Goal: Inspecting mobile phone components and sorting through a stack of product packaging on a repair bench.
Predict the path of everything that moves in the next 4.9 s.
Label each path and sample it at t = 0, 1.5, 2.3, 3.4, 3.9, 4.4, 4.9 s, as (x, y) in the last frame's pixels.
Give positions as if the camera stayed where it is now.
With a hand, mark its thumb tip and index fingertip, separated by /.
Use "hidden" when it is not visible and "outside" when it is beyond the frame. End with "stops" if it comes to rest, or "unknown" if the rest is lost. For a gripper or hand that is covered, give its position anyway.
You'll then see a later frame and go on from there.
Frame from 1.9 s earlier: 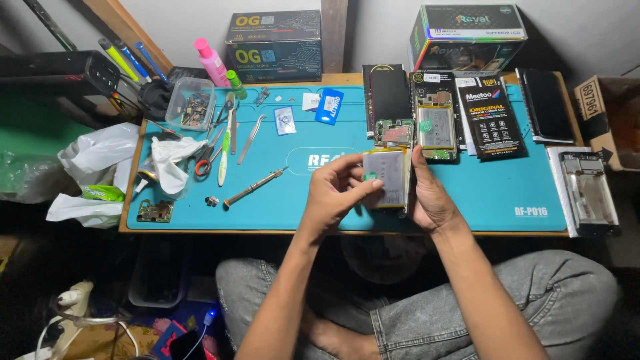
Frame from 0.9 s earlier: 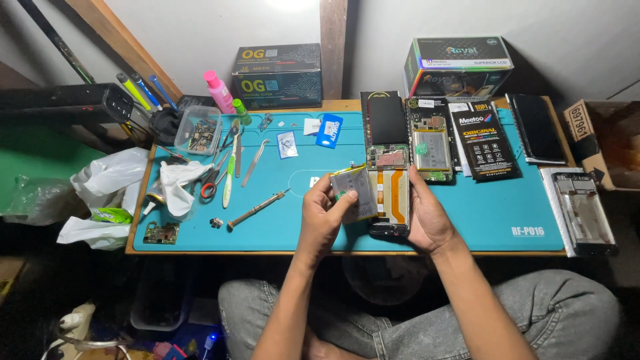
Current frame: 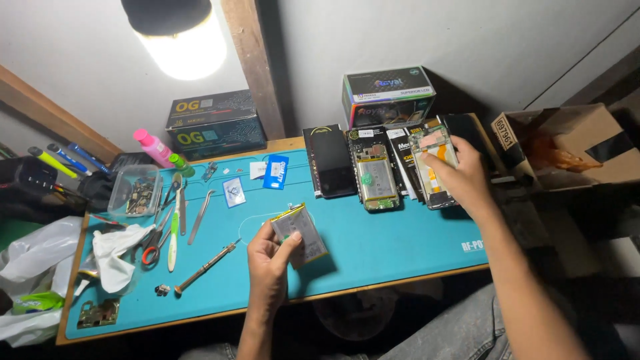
opened smartphone with black screen: (437, 165) (339, 210) (313, 225) (320, 209) (319, 206) (415, 163) (414, 159)
silver phone battery with yellow edge: (299, 236) (306, 231) (316, 234) (318, 219) hidden hidden hidden
left hand: (296, 238)/(296, 217) (297, 238)/(296, 216) (312, 238)/(299, 218) (334, 250)/(313, 220) (311, 244)/(314, 225) (318, 244)/(313, 224) (320, 246)/(320, 233)
right hand: (427, 160)/(435, 144) (357, 210)/(351, 184) (319, 230)/(324, 194) (327, 219)/(340, 183) (321, 221)/(327, 193) (421, 163)/(424, 140) (427, 160)/(432, 143)

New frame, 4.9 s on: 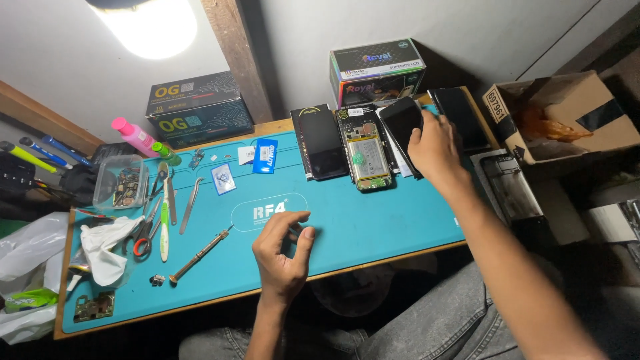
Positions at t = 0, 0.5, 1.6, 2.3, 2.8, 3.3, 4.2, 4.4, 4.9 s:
white Royal bubble sleeve: hidden hidden hidden outside outside outside (362, 258) (332, 257) (349, 238)
left hand: (311, 230)/(311, 217) (313, 231)/(311, 219) (314, 224)/(312, 219) (382, 225)/(375, 221) unknown
right hand: (419, 133)/(424, 115) (398, 146)/(423, 123) (429, 183)/(422, 174) outside outside outside (363, 283)/(338, 223) (344, 286)/(313, 228) (346, 270)/(338, 215)

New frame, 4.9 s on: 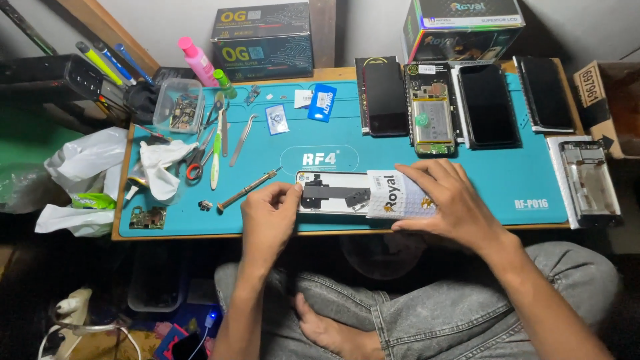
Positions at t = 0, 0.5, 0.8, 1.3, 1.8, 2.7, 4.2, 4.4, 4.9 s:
white Royal bubble sleeve: (410, 194) (409, 193) (408, 193) (407, 191) (406, 192) (419, 192) (407, 196) (408, 195) (424, 193)
white phone back housing: (340, 193) (344, 194) (342, 195) (342, 195) (342, 195) (342, 195) (348, 190) (349, 189) (332, 183)
small black phone cover plate: (356, 198) (357, 193) (352, 185) (342, 186) (334, 181) (326, 187) (319, 152) stops
left hand: (297, 190)/(302, 198) (352, 204)/(347, 194) (343, 196)/(345, 182) (336, 192)/(338, 177) (325, 195)/(322, 176) (316, 197)/(313, 183) (309, 192)/(296, 171) (319, 192)/(310, 173) (293, 188)/(287, 170)
right hand: (394, 226)/(398, 169) (394, 225)/(399, 168) (393, 224)/(399, 167) (393, 222)/(398, 164) (396, 230)/(398, 165) (341, 187)/(337, 180) (404, 224)/(405, 175) (406, 223)/(408, 175) (426, 220)/(427, 164)

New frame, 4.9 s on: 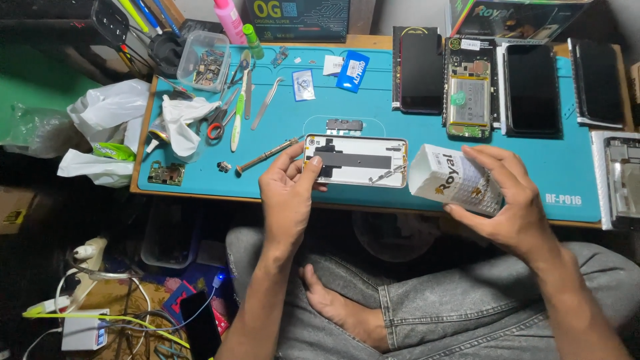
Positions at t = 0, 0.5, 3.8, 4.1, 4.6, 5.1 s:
white Royal bubble sleeve: (457, 181) (428, 184) hidden hidden hidden hidden
white phone back housing: (356, 161) (374, 170) hidden hidden hidden hidden
stack of packaging sleeves: hidden hidden outside (529, 253) (433, 183) (442, 176)
left hand: (318, 162)/(312, 142) (353, 172)/(345, 157) (531, 236)/(548, 211) (504, 298)/(584, 260) (421, 240)/(396, 174) (418, 228)/(400, 139)
right hand: (453, 210)/(464, 150) (420, 215)/(433, 154) outside (573, 265)/(558, 212) (406, 250)/(490, 128) (426, 233)/(477, 118)

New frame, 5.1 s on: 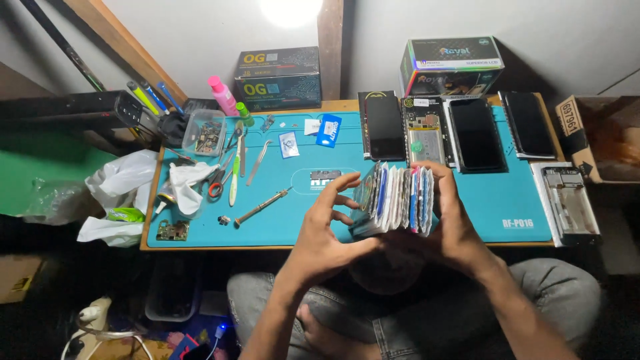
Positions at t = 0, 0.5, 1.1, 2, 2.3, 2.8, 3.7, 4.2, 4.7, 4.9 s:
stack of packaging sleeves: (395, 200) (394, 198) (386, 197) (370, 193) (368, 189) (368, 193) (367, 193) (375, 192) stops
left hand: (382, 241)/(360, 175) (368, 231)/(369, 160) (363, 233)/(363, 173) (342, 189)/(339, 163) (335, 189)/(333, 177) (341, 190)/(340, 194) (334, 191)/(331, 192) (348, 220)/(352, 158) stops
right hand: (389, 245)/(416, 156) (387, 249)/(401, 160) (377, 242)/(369, 196) (365, 239)/(357, 192) (360, 235)/(352, 190) (358, 233)/(349, 188) (356, 231)/(349, 188) (363, 232)/(354, 188) (365, 231)/(363, 188) (363, 232)/(362, 189)

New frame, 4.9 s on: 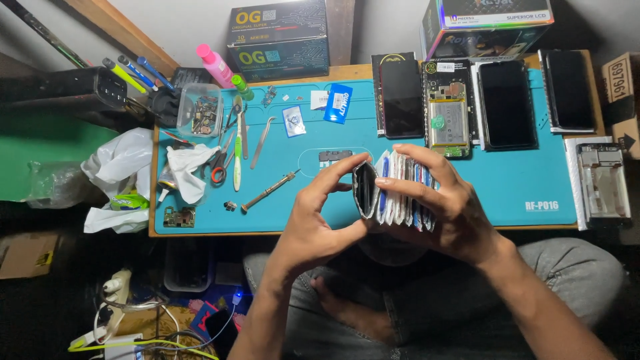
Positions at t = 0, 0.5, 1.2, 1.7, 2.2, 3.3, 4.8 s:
stack of packaging sleeves: (395, 190) (394, 192) (394, 193) (395, 193) (397, 192) (387, 194) (375, 195)
left hand: (367, 224)/(366, 157) (366, 225)/(365, 157) (365, 225)/(366, 158) (366, 226)/(367, 158) (370, 229)/(371, 155) (372, 227)/(367, 150) (370, 206)/(369, 191)
right hand: (379, 229)/(379, 185) (378, 231)/(377, 187) (377, 231)/(376, 187) (377, 230)/(377, 188) (380, 229)/(393, 166) (383, 228)/(402, 157) (372, 225)/(391, 161)

